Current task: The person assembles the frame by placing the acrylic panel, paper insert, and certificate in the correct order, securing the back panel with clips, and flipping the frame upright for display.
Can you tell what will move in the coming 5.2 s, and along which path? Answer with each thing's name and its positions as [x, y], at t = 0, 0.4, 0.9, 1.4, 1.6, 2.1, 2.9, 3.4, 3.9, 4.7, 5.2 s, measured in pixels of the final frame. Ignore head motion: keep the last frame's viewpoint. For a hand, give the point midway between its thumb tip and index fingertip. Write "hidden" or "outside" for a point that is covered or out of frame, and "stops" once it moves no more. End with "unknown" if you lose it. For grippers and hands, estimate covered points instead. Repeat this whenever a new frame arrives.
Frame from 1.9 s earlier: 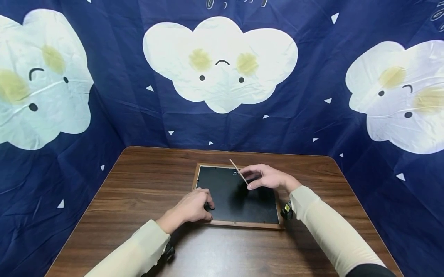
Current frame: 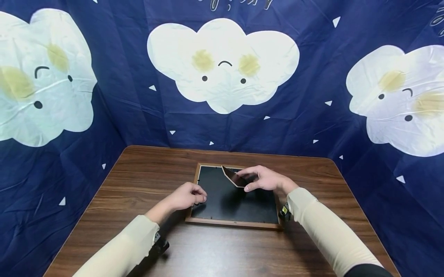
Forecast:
left hand: [200, 200] [189, 194] [183, 196] [184, 198] [184, 198] [184, 198] [184, 198] [187, 202] [187, 204] stops
right hand: [235, 183] [233, 185] [230, 187] [227, 190] [225, 192] [224, 194] [228, 189] [240, 181] [256, 173] [263, 170] [265, 171]

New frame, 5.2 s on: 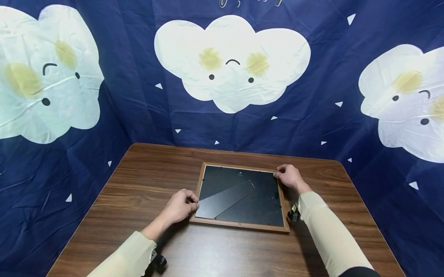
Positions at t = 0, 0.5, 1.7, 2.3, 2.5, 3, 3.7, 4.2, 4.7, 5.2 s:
wooden picture frame with black stand: [240, 196] [240, 196] [243, 193] [242, 188] [242, 184] [241, 179] [240, 174] [241, 174] stops
left hand: [191, 206] [191, 206] [191, 206] [191, 204] [191, 203] [192, 201] [194, 200] [194, 198] [194, 197] [193, 201]
right hand: [271, 172] [272, 173] [276, 165] [278, 155] [280, 151] [283, 147] [287, 148] [290, 151] [290, 153] [291, 157]

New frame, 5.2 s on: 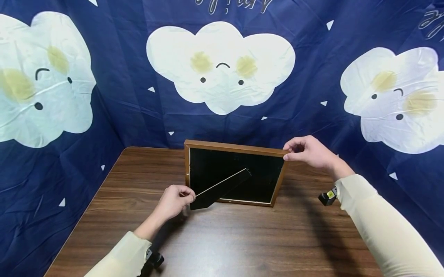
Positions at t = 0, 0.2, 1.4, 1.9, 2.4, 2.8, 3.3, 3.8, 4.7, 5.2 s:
wooden picture frame with black stand: [235, 174] [235, 175] [234, 166] [234, 161] [233, 161] stops
left hand: [187, 200] [188, 201] [191, 208] [199, 208] [203, 214] [206, 217] [205, 212] [182, 172] [174, 146] [172, 143]
right hand: [280, 155] [281, 157] [280, 163] [277, 159] [277, 158] [277, 158] [276, 158] [278, 156] [281, 160] [277, 169]

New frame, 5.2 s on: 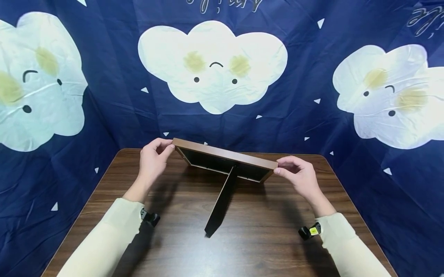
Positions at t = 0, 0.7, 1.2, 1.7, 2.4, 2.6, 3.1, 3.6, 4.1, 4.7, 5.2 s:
wooden picture frame with black stand: [225, 161] [222, 163] [221, 165] [220, 166] [217, 168] [217, 168] [216, 168] [216, 169] [216, 168] [218, 171] [218, 174]
left hand: [166, 144] [166, 140] [169, 136] [169, 135] [175, 132] [176, 134] [188, 139] [199, 147] [200, 147] [200, 150] [203, 155]
right hand: [272, 167] [265, 178] [259, 187] [255, 193] [243, 197] [241, 197] [236, 198] [232, 201] [226, 207] [215, 212] [210, 206]

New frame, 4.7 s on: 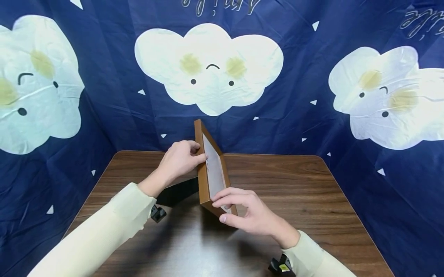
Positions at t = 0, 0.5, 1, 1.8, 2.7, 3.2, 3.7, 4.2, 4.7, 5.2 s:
wooden picture frame with black stand: [214, 172] [214, 175] [216, 178] [216, 179] [218, 182] [218, 182] [217, 183] [217, 179] [219, 179] [220, 177]
left hand: [197, 151] [199, 156] [198, 167] [199, 178] [200, 178] [201, 182] [193, 182] [182, 173] [173, 167] [171, 159]
right hand: [211, 213] [206, 207] [205, 177] [202, 161] [209, 147] [212, 136] [218, 131] [230, 131] [242, 131] [251, 133]

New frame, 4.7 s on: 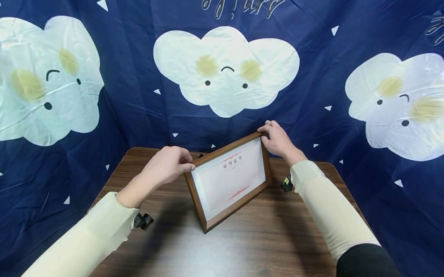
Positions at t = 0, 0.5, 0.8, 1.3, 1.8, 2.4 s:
left hand: [186, 166] [184, 158] [183, 154] [180, 148] [183, 146] unknown
right hand: [254, 133] [263, 136] [266, 138] [271, 142] [277, 147] unknown

